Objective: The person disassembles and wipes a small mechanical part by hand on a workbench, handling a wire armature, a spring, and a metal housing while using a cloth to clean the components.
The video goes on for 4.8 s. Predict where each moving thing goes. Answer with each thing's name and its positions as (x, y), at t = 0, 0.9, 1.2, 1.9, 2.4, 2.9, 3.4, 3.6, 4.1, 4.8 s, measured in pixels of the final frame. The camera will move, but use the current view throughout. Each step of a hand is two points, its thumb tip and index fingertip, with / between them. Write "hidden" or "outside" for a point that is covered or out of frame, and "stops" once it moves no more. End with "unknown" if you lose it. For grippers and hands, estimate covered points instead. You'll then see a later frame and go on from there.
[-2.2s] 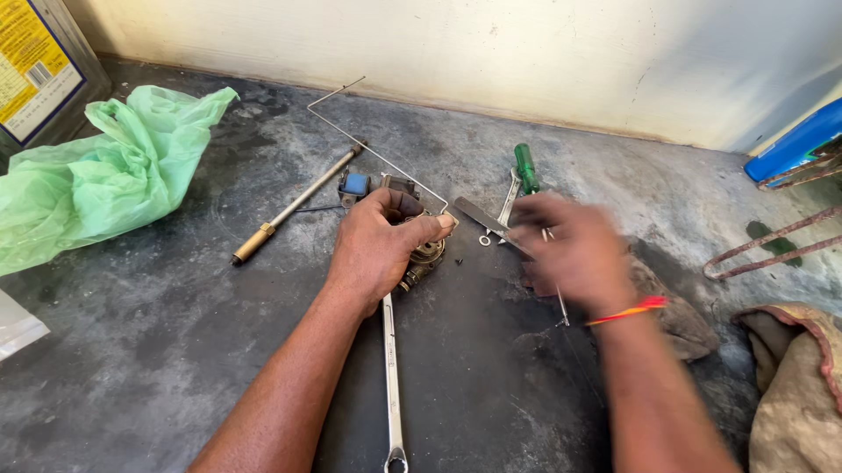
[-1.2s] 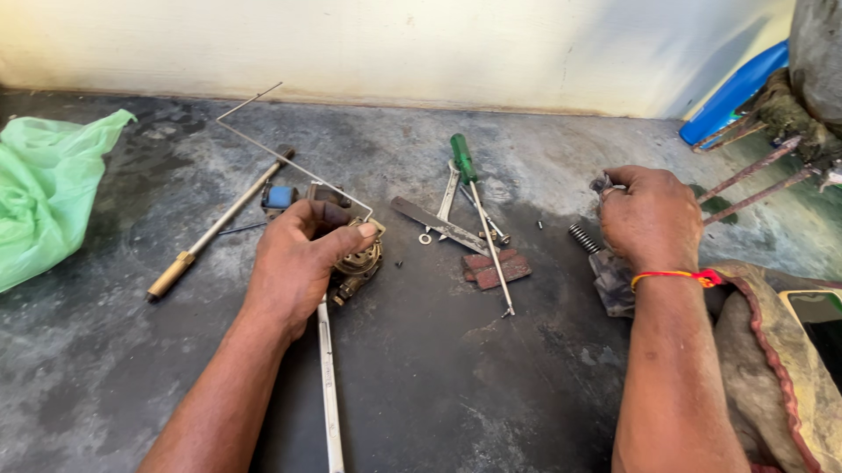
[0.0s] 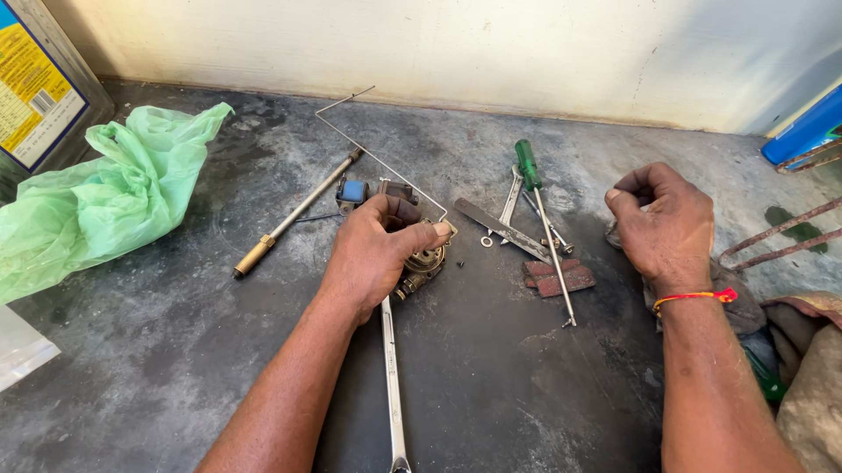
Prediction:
metal housing with bent wire arm: (424, 258) (422, 264) (424, 263) (427, 264) (418, 230) (414, 229) (414, 222) (413, 222) (411, 223) (429, 240)
left hand: (444, 231)/(418, 221) (443, 229)/(411, 224) (443, 228)/(412, 224) (446, 226)/(410, 221) (446, 222)/(405, 215) (446, 224)/(404, 214) (445, 224)/(400, 210) (441, 222)/(399, 208) (443, 219)/(403, 208) (450, 222)/(411, 210)
right hand: (614, 193)/(623, 190) (448, 253)/(449, 242) (449, 252)/(448, 244) (449, 255)/(453, 246) (452, 257)/(450, 241) (456, 259)/(457, 238) (467, 250)/(466, 231) (475, 245)/(473, 224) (461, 252)/(457, 234) (468, 252)/(465, 242)

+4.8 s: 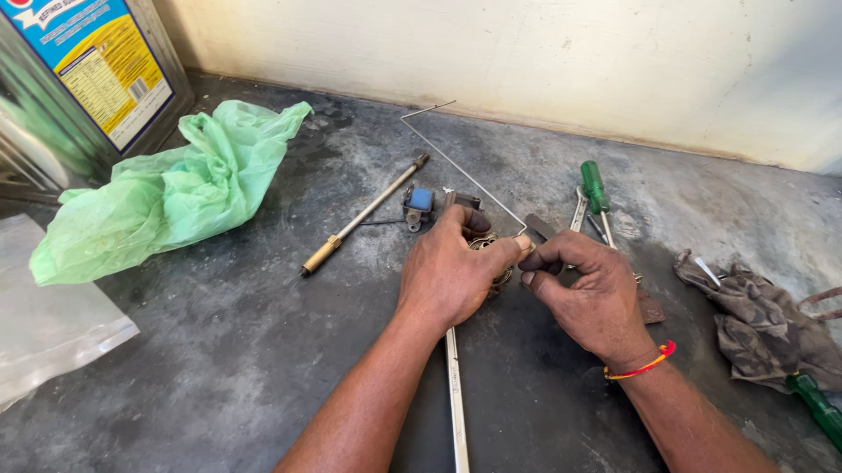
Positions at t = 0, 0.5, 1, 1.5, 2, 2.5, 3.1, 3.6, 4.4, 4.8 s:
metal housing with bent wire arm: (495, 260) (491, 253) (487, 247) (483, 240) (491, 272) stops
black hex key: (382, 222) (382, 222) (357, 233) (433, 251) (524, 273) (520, 264) (522, 265) (515, 262) (525, 254) (516, 257)
right hand: (532, 277)/(529, 266) (388, 227)/(393, 203) (360, 234)/(360, 225) (483, 154)/(482, 83) (549, 270)/(555, 261) (546, 262)/(550, 254) (546, 264)/(548, 257) (528, 251)/(528, 238) (548, 244)/(545, 223) (538, 249)/(542, 237)

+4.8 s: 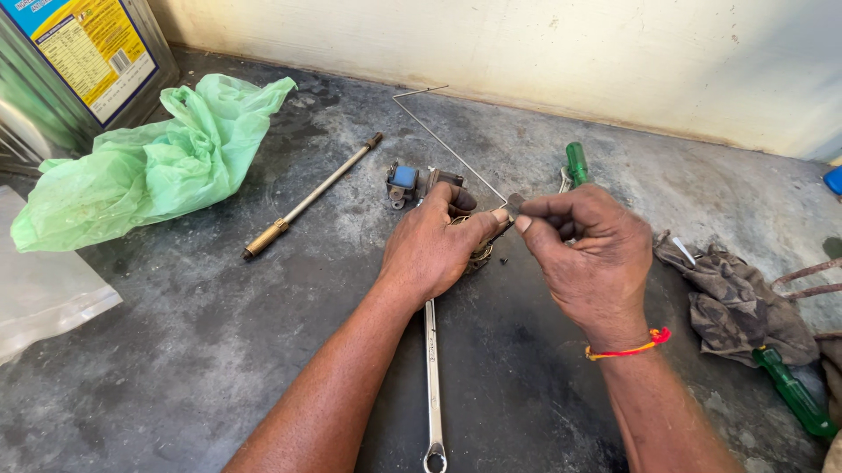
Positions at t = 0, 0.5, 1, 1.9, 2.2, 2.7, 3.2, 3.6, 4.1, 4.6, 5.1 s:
right hand: (524, 221)/(527, 208) (515, 233)/(525, 217) (518, 198)/(517, 188) (510, 223)/(513, 202) (515, 196)/(517, 183) (521, 214)/(531, 198) (512, 221)/(514, 202) (519, 200)/(515, 194) (517, 221)/(519, 208) (508, 236)/(518, 218) (526, 203)/(515, 192)

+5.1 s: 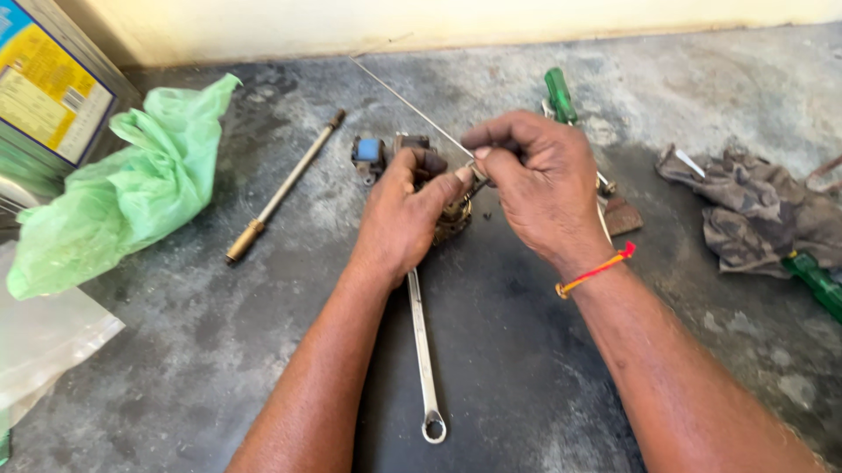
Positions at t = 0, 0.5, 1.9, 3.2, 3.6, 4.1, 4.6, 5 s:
left hand: (463, 172)/(437, 171) (463, 172)/(437, 174) (465, 172)/(436, 172) (468, 180)/(439, 172) (467, 179)/(439, 170) (466, 182)/(439, 174) (463, 240)/(462, 191) (467, 237)/(460, 183)
right hand: (481, 150)/(466, 141) (484, 175)/(482, 146) (482, 162)/(485, 133) (482, 153)/(484, 108) (486, 166)/(469, 161) (485, 183)/(484, 166) (482, 179)/(476, 175) (471, 187)/(478, 138)

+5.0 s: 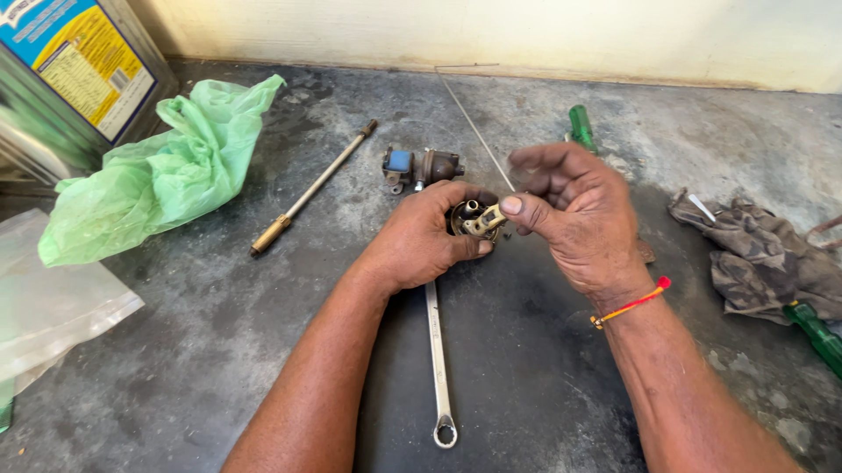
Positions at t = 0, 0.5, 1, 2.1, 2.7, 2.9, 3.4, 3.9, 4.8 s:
left hand: (491, 253)/(489, 201) (490, 253)/(493, 200) (492, 243)/(490, 202) (493, 236)/(490, 212) (487, 231)/(495, 202) (486, 228)/(494, 198) (486, 226)/(492, 201) (489, 227)/(493, 201) (495, 230)/(495, 196)
right hand: (504, 204)/(515, 159) (521, 194)/(526, 142) (544, 168)/(519, 182) (595, 138)/(528, 146) (602, 153)/(534, 130) (605, 153)/(540, 129) (599, 153)/(537, 126) (595, 156)/(536, 128) (578, 149)/(534, 133)

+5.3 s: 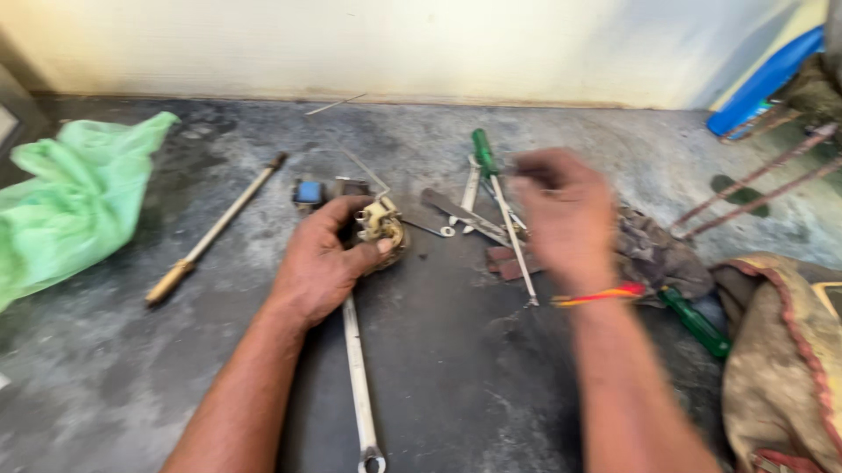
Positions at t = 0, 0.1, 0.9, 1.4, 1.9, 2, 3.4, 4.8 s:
short steel pin: (513, 217) (513, 217) (520, 198) (500, 211) (500, 211) (500, 211) hidden hidden
left hand: (392, 246)/(380, 207) (386, 237)/(369, 197) (375, 233)/(360, 195) (388, 240)/(363, 204) (378, 247)/(361, 200) (375, 238)/(364, 194) (410, 269)/(378, 215) (409, 267)/(376, 212)
right hand: (522, 191)/(521, 175) (542, 189)/(541, 177) (548, 209)/(548, 197) (511, 286)/(517, 274) (501, 289)/(500, 284) (505, 287)/(498, 284) (424, 223)/(424, 212) (421, 224)/(415, 213)

